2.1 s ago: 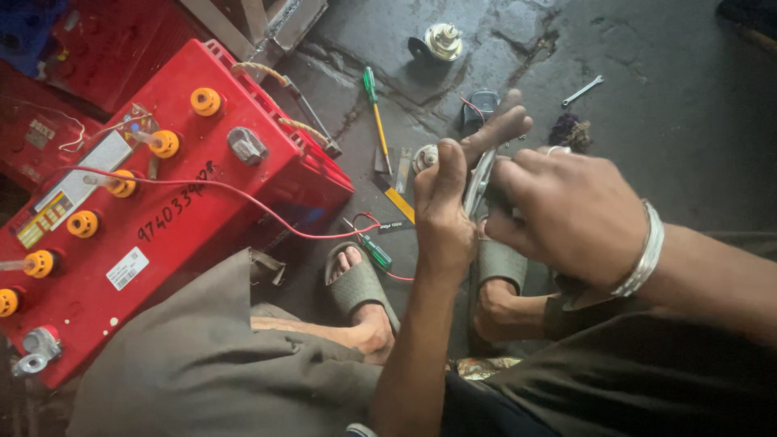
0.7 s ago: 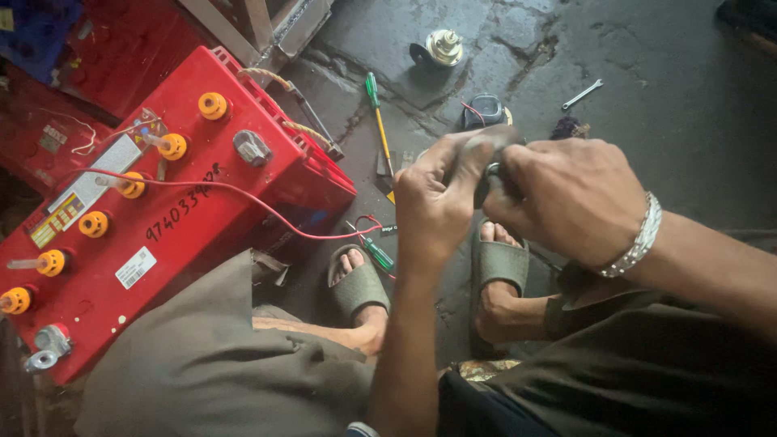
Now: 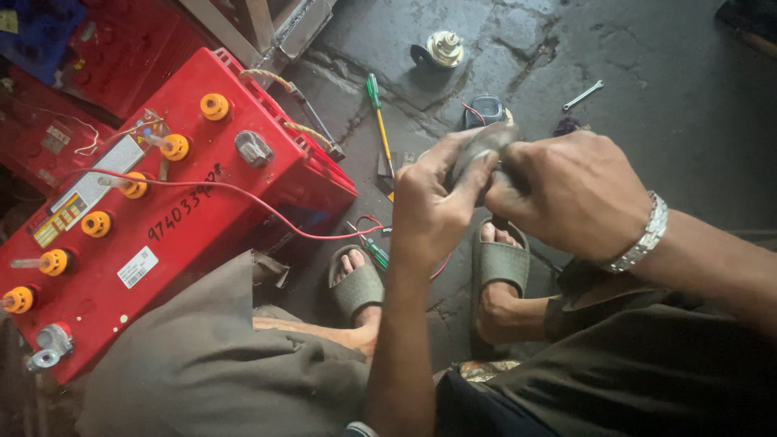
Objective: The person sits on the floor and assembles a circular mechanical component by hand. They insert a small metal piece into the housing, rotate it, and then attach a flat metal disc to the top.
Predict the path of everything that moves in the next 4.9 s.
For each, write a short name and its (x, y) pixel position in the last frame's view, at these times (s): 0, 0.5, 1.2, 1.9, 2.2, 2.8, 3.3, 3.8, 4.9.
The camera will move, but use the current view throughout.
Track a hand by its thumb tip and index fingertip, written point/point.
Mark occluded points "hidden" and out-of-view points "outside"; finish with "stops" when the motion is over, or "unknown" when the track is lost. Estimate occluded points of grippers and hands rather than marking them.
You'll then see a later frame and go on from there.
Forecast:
round metal disc with center stud: (483, 158) (481, 162) (469, 158) (436, 159) (458, 171) (455, 158) (441, 170) (436, 178) (450, 171)
dark sandpaper strip: (503, 194) (494, 206) (485, 197) (496, 202) (505, 210) (507, 189) (500, 214) (523, 243) (531, 202)
left hand: (485, 160)/(490, 127) (480, 161)/(485, 123) (473, 153)/(473, 130) (434, 150)/(431, 131) (461, 160)/(467, 133) (442, 183)/(395, 79) (476, 197)/(424, 83) (479, 144)/(433, 111) (478, 202)/(431, 99)
right hand: (498, 189)/(535, 197) (491, 191)/(524, 200) (487, 191)/(522, 201) (506, 175)/(492, 171) (517, 187)/(497, 181) (523, 155)/(504, 152) (519, 185)/(496, 191) (534, 215)/(497, 205) (534, 165)/(520, 185)

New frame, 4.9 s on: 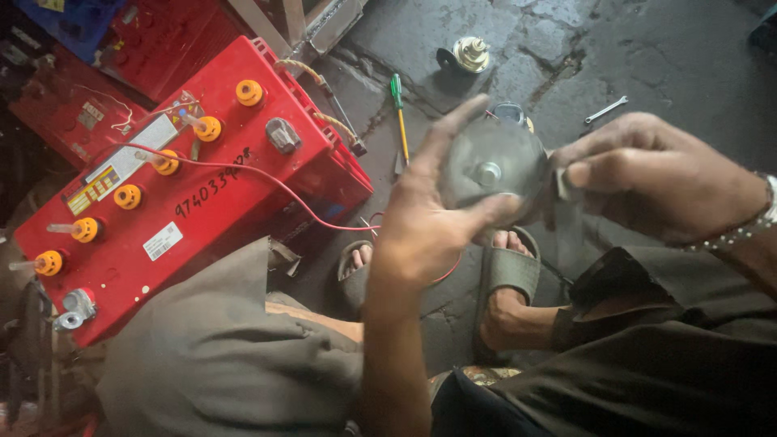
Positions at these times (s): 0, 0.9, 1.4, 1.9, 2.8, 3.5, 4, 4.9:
round metal disc with center stud: (492, 170) (511, 149) (502, 163) (478, 159) (440, 122) (508, 124) (636, 176) (532, 168)
dark sandpaper strip: (567, 212) (607, 165) (618, 138) hidden hidden hidden hidden hidden
dark purple rag: (594, 145) (594, 145) (594, 145) (594, 145) (594, 145) (563, 134) (499, 254) (688, 72)
left hand: (519, 205)/(487, 95) (427, 172)/(477, 97) (340, 211)/(437, 100) (359, 264)/(409, 101) (358, 137)/(409, 93) (450, 135)/(491, 77) (492, 169)/(495, 175) (429, 197)/(534, 101)
right hand: (576, 175)/(558, 194) (624, 132)/(574, 140) (636, 111)/(574, 136) (604, 127)/(575, 139) (542, 176)/(551, 163) (574, 87)/(564, 107) (498, 205)/(490, 202) (613, 108)/(608, 106)

